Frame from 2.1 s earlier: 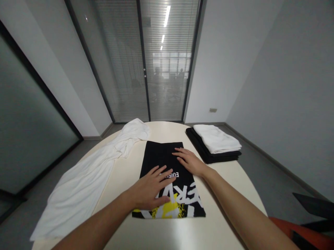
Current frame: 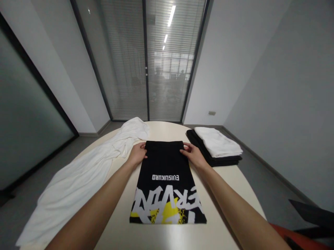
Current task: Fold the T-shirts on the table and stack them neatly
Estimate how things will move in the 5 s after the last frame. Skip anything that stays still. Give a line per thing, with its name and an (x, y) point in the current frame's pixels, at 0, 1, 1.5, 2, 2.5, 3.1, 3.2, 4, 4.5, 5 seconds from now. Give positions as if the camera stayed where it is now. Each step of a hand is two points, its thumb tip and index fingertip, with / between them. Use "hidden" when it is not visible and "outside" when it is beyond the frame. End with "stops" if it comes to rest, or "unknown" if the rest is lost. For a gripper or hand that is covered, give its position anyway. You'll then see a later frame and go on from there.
black T-shirt with yellow and white print: (166, 181) (171, 195) (170, 197) (169, 198) (171, 199) (169, 198) (170, 198) (166, 178) stops
left hand: (148, 151)/(150, 144) (146, 163)/(147, 156) (139, 205)/(145, 196) (136, 213)/(145, 207) (150, 172)/(152, 166) (145, 171)/(143, 174) (144, 169)/(144, 172) (141, 160)/(143, 157) (139, 157)/(143, 156) (142, 162)/(143, 159)
right hand: (180, 151)/(181, 144) (189, 167)/(187, 163) (198, 205)/(191, 197) (199, 219)/(191, 208) (185, 177)/(186, 178) (190, 175)/(190, 178) (189, 175)/(190, 177) (185, 161)/(179, 159) stops

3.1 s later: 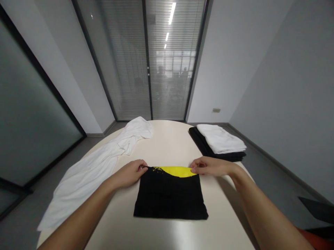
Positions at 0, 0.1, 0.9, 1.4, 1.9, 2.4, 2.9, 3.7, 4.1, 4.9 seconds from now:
black T-shirt with yellow and white print: (170, 192) (171, 192) (167, 173) (167, 172) (167, 171) (168, 171) (167, 172) (167, 172) (165, 172) (163, 174)
left hand: (148, 168)/(147, 171) (148, 166)/(147, 169) (144, 158)/(147, 155) (143, 155)/(146, 154) (145, 159)/(146, 157) (151, 185)/(156, 180) (148, 181)/(151, 183) (155, 178)/(148, 184) (154, 183)/(161, 164) (145, 163)/(147, 155)
right hand: (191, 171)/(192, 175) (191, 171)/(192, 174) (187, 158)/(182, 156) (186, 157)/(182, 155) (187, 156)/(182, 154) (192, 158)/(184, 154) (187, 183)/(180, 177) (177, 177)/(177, 176) (171, 179)/(168, 160) (189, 177)/(179, 177)

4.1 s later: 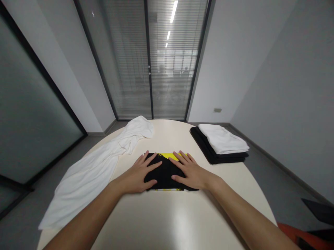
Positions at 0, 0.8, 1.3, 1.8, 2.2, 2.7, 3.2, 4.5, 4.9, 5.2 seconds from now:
black T-shirt with yellow and white print: (166, 172) (164, 173) (176, 177) (178, 179) (183, 175) (183, 175) (199, 149) hidden (225, 137) (225, 137)
left hand: (155, 182)/(162, 163) (146, 162)/(148, 154) (162, 192)/(159, 188) (166, 187)/(173, 170) (171, 180)/(172, 163) (170, 179)/(170, 161) (167, 175)/(166, 162) (166, 174)/(166, 164) (146, 160)/(143, 151) (135, 156)/(136, 150)
right hand: (172, 178)/(170, 159) (190, 177)/(181, 176) (188, 154)/(196, 162) (185, 161)/(191, 168) (185, 154)/(192, 162) (187, 156)/(189, 157) (200, 131)/(200, 129) unknown

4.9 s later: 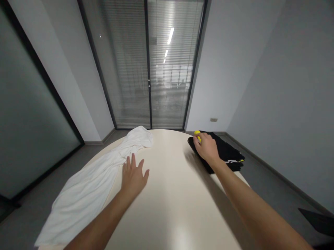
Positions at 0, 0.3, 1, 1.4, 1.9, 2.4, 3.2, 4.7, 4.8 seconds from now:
white T-shirt: (95, 181) (96, 181) (111, 183) (114, 183) (121, 171) (110, 181) (123, 183) (134, 177) (133, 177)
left hand: (146, 170)/(143, 161) (135, 166)/(137, 160) (157, 181)/(162, 180) (160, 181)/(163, 168) (123, 152)/(121, 150) (136, 165)/(135, 157) (124, 153)/(115, 147) (142, 170)/(141, 163) (142, 172)/(142, 164)
right hand: (195, 138)/(195, 138) (182, 159)/(182, 153) (174, 169)/(172, 161) (168, 174)/(164, 172) (176, 170)/(173, 159) (168, 179)/(162, 175) (164, 184)/(163, 185) (181, 167)/(178, 164) (179, 169)/(176, 165)

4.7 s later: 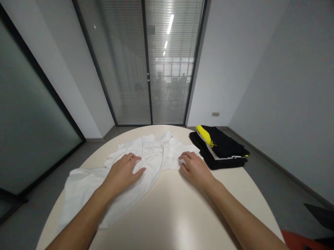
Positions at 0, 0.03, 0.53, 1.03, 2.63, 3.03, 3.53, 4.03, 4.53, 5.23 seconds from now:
white T-shirt: (133, 175) (133, 175) (137, 175) (140, 174) (146, 161) (148, 161) (149, 165) (151, 163) (152, 162) (153, 158)
left hand: (141, 167)/(140, 160) (142, 169)/(142, 161) (119, 151)/(119, 150) (135, 161)/(136, 155) (129, 155)/(124, 145) (125, 155)/(128, 147) (122, 155)/(121, 149) (146, 193)/(149, 174) (154, 184)/(151, 177) (143, 160)/(141, 162)
right hand: (183, 164)/(180, 160) (180, 166)/(177, 162) (190, 156)/(187, 156) (179, 164)/(176, 164) (178, 167)/(173, 165) (181, 160)/(177, 161) (187, 163)/(181, 161) (177, 167)/(173, 167) (184, 156)/(182, 152) (180, 170)/(175, 167)

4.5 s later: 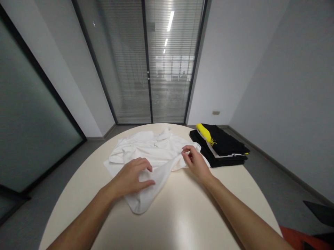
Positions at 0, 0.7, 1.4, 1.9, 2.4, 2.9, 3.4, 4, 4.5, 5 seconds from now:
white T-shirt: (152, 160) (154, 156) (154, 159) (155, 158) (156, 164) (162, 174) (164, 180) (164, 184) stops
left hand: (155, 182)/(152, 174) (144, 158)/(142, 160) (153, 173)/(154, 165) (151, 169)/(152, 159) (157, 180)/(161, 172) (168, 235)/(179, 192) (179, 219)/(184, 202) (130, 159)/(125, 159) (131, 164)/(135, 150) (117, 170)/(117, 163)
right hand: (184, 154)/(183, 151) (181, 168)/(176, 164) (188, 152)/(187, 153) (181, 167)/(179, 154) (187, 164)/(190, 167) (178, 170)/(178, 170) (178, 177)/(183, 178) (179, 180)/(179, 174) stops

